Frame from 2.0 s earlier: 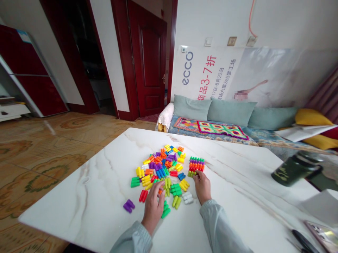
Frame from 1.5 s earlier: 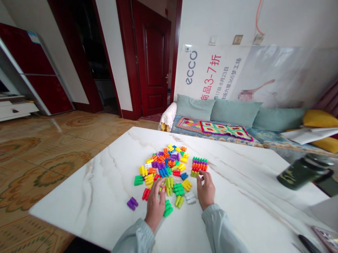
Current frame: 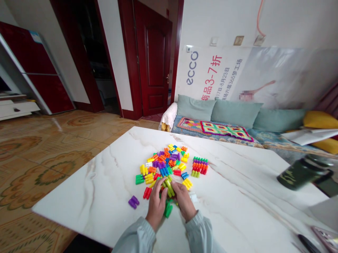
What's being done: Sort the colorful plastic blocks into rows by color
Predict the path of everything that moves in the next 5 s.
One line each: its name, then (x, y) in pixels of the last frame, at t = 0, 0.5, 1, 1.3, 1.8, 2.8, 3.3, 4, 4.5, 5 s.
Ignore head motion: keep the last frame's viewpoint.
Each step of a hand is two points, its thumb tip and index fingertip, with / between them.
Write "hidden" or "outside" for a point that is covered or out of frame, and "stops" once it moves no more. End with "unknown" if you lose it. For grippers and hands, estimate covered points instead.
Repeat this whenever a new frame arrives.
lime green plastic block: (169, 187) (168, 188) (158, 181) (167, 185) hidden hidden hidden hidden (162, 190) (165, 190)
left hand: (165, 188)/(165, 179) (162, 189)/(162, 183) (157, 184)/(155, 178) (164, 187)/(166, 183) (160, 185)/(163, 182) (159, 184)/(161, 175) (159, 181)/(162, 179) (165, 183)/(168, 179) (159, 177)/(163, 172) (161, 194)/(170, 184)
right hand: (170, 181)/(169, 190) (168, 196)/(168, 200) (174, 184)/(174, 180) (176, 191)/(176, 181) (180, 183)/(180, 175) (190, 188)/(189, 188) stops

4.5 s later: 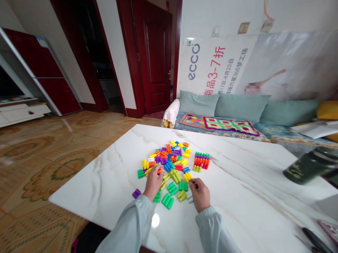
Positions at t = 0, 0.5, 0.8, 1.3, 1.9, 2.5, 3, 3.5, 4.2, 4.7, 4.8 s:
lime green plastic block: (164, 184) (167, 184) (174, 182) (186, 180) (207, 175) (204, 170) stops
left hand: (161, 172)/(164, 166) (163, 187)/(172, 178) (165, 181)/(172, 179) (187, 182)/(186, 180) (172, 185)/(175, 182) (172, 184)/(175, 180) (172, 184)/(176, 180) (171, 186)/(173, 177) (172, 185)/(175, 178) stops
right hand: (191, 182)/(189, 183) (191, 182)/(189, 183) (191, 181)/(190, 183) (189, 182)/(187, 178) (209, 176)/(209, 172) (207, 171)/(205, 168) (206, 171)/(205, 166) (172, 194)/(164, 185) (208, 172)/(210, 172) (212, 170)/(208, 169) (212, 171)/(209, 167)

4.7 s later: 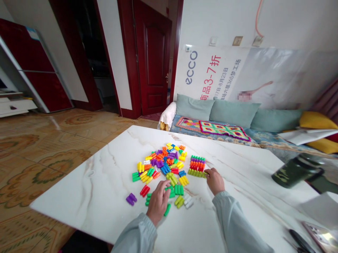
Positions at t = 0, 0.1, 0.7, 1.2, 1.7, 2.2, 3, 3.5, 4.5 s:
purple plastic block: hidden hidden hidden hidden hidden (177, 156) (153, 187) stops
left hand: (168, 189)/(172, 182) (168, 189)/(172, 183) (159, 179)/(163, 175) (160, 169)/(165, 165) (163, 158)/(159, 165) (176, 161)/(181, 153) (169, 151)/(172, 149) (160, 171)/(165, 166) (140, 196)/(144, 187)
right hand: (207, 174)/(203, 172) (207, 174)/(204, 171) (172, 196)/(175, 188) (174, 193)/(175, 190) stops

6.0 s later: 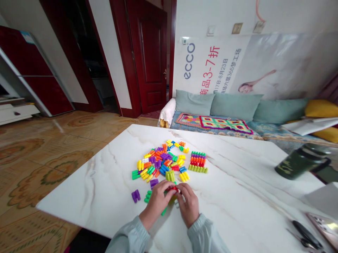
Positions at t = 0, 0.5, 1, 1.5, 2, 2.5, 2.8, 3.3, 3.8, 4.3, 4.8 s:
red plastic block: (173, 188) (199, 177) (194, 173) stops
red plastic block: (175, 168) (175, 168) (175, 168) (175, 168) (175, 168) (175, 168) (174, 167) (195, 164) (198, 174) stops
red plastic block: hidden hidden hidden hidden hidden (156, 170) (153, 170) (153, 170) (152, 170) (153, 169) (180, 182)
left hand: (174, 189)/(176, 187) (182, 210)/(185, 201) (181, 206)/(185, 201) (179, 204)/(184, 199) (154, 174)/(155, 172) (154, 171)/(156, 169) (154, 170)/(157, 167) (154, 171)/(156, 168) (153, 170)/(154, 167) (153, 168)/(155, 168) (180, 181)/(183, 178)
right hand: (179, 192)/(174, 188) (200, 177)/(201, 177) (195, 173)/(195, 171) (189, 178)/(190, 178) (182, 181)/(183, 182) (182, 181)/(180, 180) (178, 170)/(173, 167) (193, 165)/(193, 163) (200, 174)/(200, 171) (189, 181)/(189, 177) (183, 185)/(179, 179)

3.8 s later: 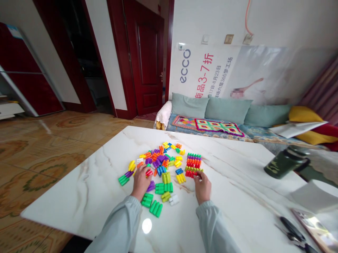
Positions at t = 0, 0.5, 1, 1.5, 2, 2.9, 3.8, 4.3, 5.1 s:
red plastic block: (149, 172) (150, 171) (177, 183) (205, 176) (201, 175) stops
green plastic block: (156, 208) (156, 208) hidden hidden hidden (158, 187) (152, 202) stops
left hand: (150, 173)/(151, 169) (150, 170)/(152, 170) (177, 182)/(180, 180) (172, 204)/(173, 190) (172, 202)/(173, 190) (161, 185)/(161, 182) (158, 165)/(165, 162) (160, 157)/(161, 150) (164, 162)/(163, 161)
right hand: (196, 175)/(196, 172) (186, 182)/(186, 178) (180, 187)/(177, 180) (203, 177)/(204, 175) (201, 177)/(201, 174) (177, 185)/(175, 185) stops

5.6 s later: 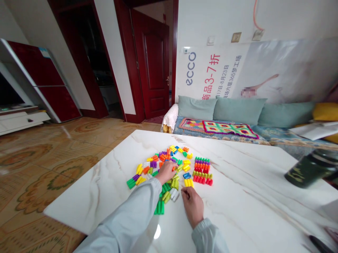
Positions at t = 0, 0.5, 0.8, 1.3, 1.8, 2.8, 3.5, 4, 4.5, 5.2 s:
white plastic block: (146, 164) (146, 164) (146, 164) (146, 164) (146, 164) (153, 164) (155, 162) (170, 181) stops
green plastic block: (160, 207) (160, 207) (160, 207) (159, 208) (156, 194) (156, 198) stops
left hand: (175, 171)/(179, 167) (162, 170)/(166, 167) (148, 189)/(152, 189) (162, 218)/(163, 190) (157, 185)/(162, 179) (151, 170)/(154, 160) (155, 165)/(157, 160) (166, 180)/(170, 173) (158, 210)/(164, 201) (148, 209)/(147, 192)
right hand: (185, 192)/(182, 192) (184, 192)/(182, 192) (184, 192)/(182, 193) (184, 192)/(182, 193) (184, 192)/(182, 193) (184, 192)/(182, 193) (184, 191)/(182, 193) (176, 202)/(172, 193) (178, 198)/(177, 191) (181, 199)/(177, 191)

